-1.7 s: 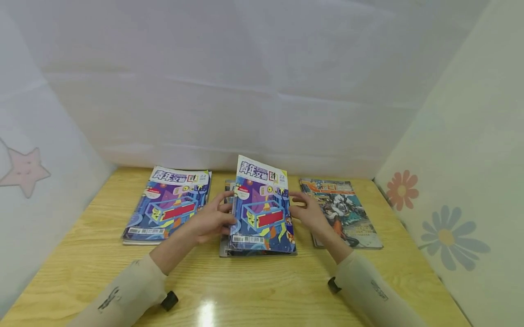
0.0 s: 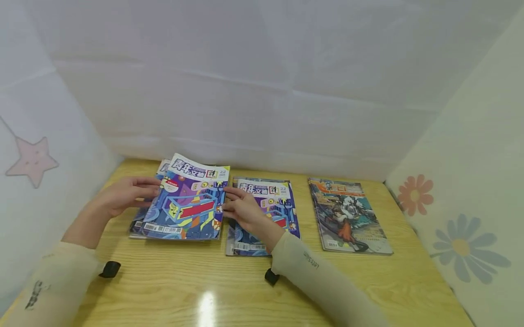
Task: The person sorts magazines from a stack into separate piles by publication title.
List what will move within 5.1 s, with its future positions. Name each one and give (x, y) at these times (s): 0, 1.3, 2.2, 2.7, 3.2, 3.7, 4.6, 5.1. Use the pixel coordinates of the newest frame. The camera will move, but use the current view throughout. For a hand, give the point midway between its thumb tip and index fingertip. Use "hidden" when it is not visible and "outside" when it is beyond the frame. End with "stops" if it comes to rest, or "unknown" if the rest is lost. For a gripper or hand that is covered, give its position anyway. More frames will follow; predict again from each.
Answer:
purple illustrated magazine: (264, 214) (264, 214) (264, 214) (264, 214) (266, 216) (270, 214) (269, 209) (269, 201)
left hand: (153, 187) (141, 184) (215, 206) (231, 212) (230, 212) (234, 210) (236, 210) (233, 203)
right hand: (217, 196) (214, 196) (271, 219) (288, 218) (289, 221) (291, 222) (292, 212) (290, 196)

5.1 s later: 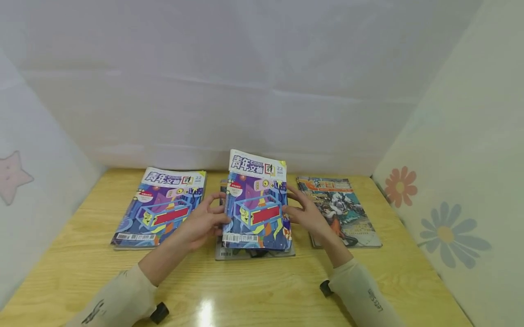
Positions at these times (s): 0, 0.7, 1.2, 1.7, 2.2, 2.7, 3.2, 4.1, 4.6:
purple illustrated magazine: (257, 202) (243, 199) (215, 201) (177, 203) (166, 203) stops
left hand: (220, 206) (204, 201) (176, 201) (140, 205) (129, 206) (126, 205) (140, 196) (213, 213) (213, 210)
right hand: (278, 195) (268, 193) (241, 194) (205, 196) (192, 199) (196, 199) (230, 200) (280, 217) (280, 215)

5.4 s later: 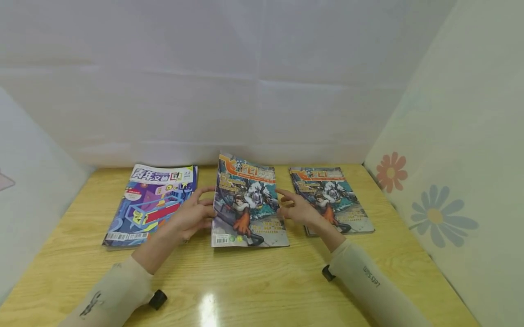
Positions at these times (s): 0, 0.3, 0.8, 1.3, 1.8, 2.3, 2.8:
comic magazine with orange title: (248, 202) (246, 196) (257, 196) (285, 197) (320, 195) (331, 195) (331, 199)
left hand: (209, 200) (205, 194) (213, 196) (244, 199) (281, 199) (295, 197) (296, 200)
right hand: (270, 199) (272, 194) (284, 192) (308, 192) (338, 189) (349, 189) (350, 194)

